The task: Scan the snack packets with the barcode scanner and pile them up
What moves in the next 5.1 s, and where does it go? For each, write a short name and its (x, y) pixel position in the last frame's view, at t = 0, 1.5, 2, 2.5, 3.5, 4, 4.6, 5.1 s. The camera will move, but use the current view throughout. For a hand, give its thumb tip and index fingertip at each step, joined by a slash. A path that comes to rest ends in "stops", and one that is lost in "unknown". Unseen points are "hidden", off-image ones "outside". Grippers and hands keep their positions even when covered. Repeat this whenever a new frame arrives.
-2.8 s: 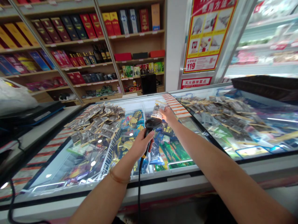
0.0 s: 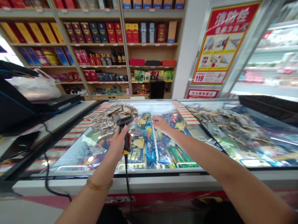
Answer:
black handheld barcode scanner: (125, 129) (161, 125) (165, 128) (166, 128) (97, 138) (86, 141) (155, 123) (159, 123)
clear snack packet with tan edge: hidden hidden (169, 114) (168, 114) (136, 118) (114, 116) hidden hidden
left hand: (130, 125)/(128, 131) (167, 125)/(161, 131) (171, 128)/(165, 133) (171, 129)/(165, 133) (102, 132)/(101, 141) (92, 136)/(90, 146) (162, 118)/(156, 125) (165, 122)/(160, 127)

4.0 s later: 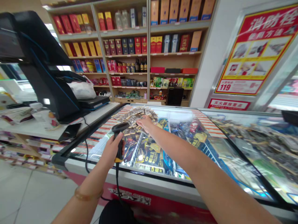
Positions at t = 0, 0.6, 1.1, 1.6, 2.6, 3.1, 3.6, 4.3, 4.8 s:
black handheld barcode scanner: (120, 136) (179, 128) (182, 130) (180, 131) (184, 134) (189, 135) (187, 135) (118, 134) (121, 134)
clear snack packet with tan edge: hidden hidden (238, 131) (197, 126) (196, 122) (194, 121) (193, 122) (151, 118) (139, 118)
left hand: (125, 132)/(121, 140) (187, 125)/(179, 131) (189, 129)/(182, 133) (187, 129)/(181, 133) (192, 133)/(184, 137) (196, 137)/(188, 140) (194, 135)/(186, 138) (124, 131)/(120, 137) (127, 130)/(123, 138)
right hand: (136, 121)/(141, 116) (218, 128)/(215, 125) (237, 134)/(251, 134) (194, 129)/(199, 128) (196, 118)/(196, 118) (194, 118)/(191, 119) (194, 119)/(192, 120) (152, 121)/(157, 118) (140, 119)/(144, 115)

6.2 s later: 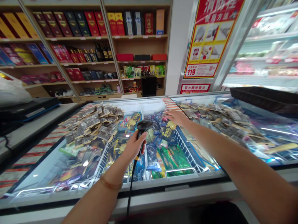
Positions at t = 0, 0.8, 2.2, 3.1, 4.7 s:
black handheld barcode scanner: (142, 133) (144, 133) (135, 133) (48, 156) (143, 133)
clear snack packet with tan edge: (162, 116) (164, 110) hidden (106, 110) hidden
left hand: (149, 132)/(144, 137) (150, 133)/(146, 138) (142, 131)/(139, 137) (53, 150)/(60, 160) (149, 131)/(145, 137)
right hand: (166, 118)/(165, 114) (164, 109)/(163, 108) unknown

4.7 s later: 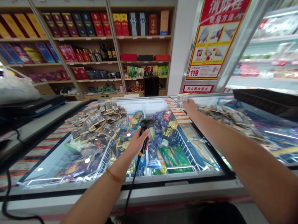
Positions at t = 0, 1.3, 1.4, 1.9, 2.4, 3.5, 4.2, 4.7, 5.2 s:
black handheld barcode scanner: (145, 130) (145, 132) (145, 131) (138, 132) (74, 145) (144, 124) (144, 125) (141, 128) (140, 127)
clear snack packet with tan edge: (183, 100) (153, 112) (152, 112) (154, 113) (126, 120) hidden hidden hidden hidden
left hand: (151, 129)/(147, 134) (151, 133)/(147, 136) (151, 133)/(146, 136) (145, 130)/(140, 136) (82, 140)/(82, 148) (149, 121)/(146, 126) (149, 124)/(145, 132) (147, 124)/(144, 130) (147, 124)/(143, 130)
right hand: (178, 103)/(178, 102) (153, 112)/(154, 113) (153, 112)/(154, 113) (155, 111)/(155, 111) (127, 121)/(131, 117) (193, 113)/(191, 111) unknown

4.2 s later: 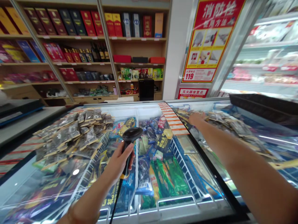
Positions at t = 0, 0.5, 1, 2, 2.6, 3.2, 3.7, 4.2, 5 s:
black handheld barcode scanner: (129, 143) (126, 147) (124, 147) (134, 154) (133, 154) (44, 171) outside (86, 148) (127, 150)
clear snack packet with tan edge: hidden (152, 131) (148, 128) (149, 124) (153, 123) (118, 128) (88, 137) hidden hidden
left hand: (135, 144)/(132, 152) (132, 143)/(130, 150) (132, 144)/(129, 149) (141, 158)/(136, 159) (141, 157)/(136, 158) (52, 163)/(58, 170) outside/(4, 179) (90, 141)/(92, 150) (134, 149)/(131, 152)

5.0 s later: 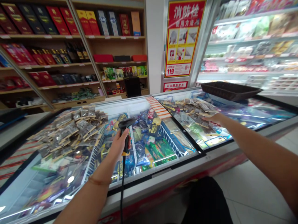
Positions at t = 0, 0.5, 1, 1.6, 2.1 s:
black handheld barcode scanner: (125, 131) (126, 132) (129, 131) (130, 132) (117, 133)
clear snack packet with tan edge: (206, 116) (160, 109) (139, 112) (139, 113) (142, 113)
left hand: (129, 128)/(128, 133) (132, 129)/(130, 135) (135, 130)/(132, 136) (135, 132)/(132, 137) (122, 128)/(121, 136)
right hand: (201, 118)/(209, 119) (159, 107)/(159, 108) (139, 111)/(141, 113) (139, 111)/(141, 113) (140, 111)/(142, 111)

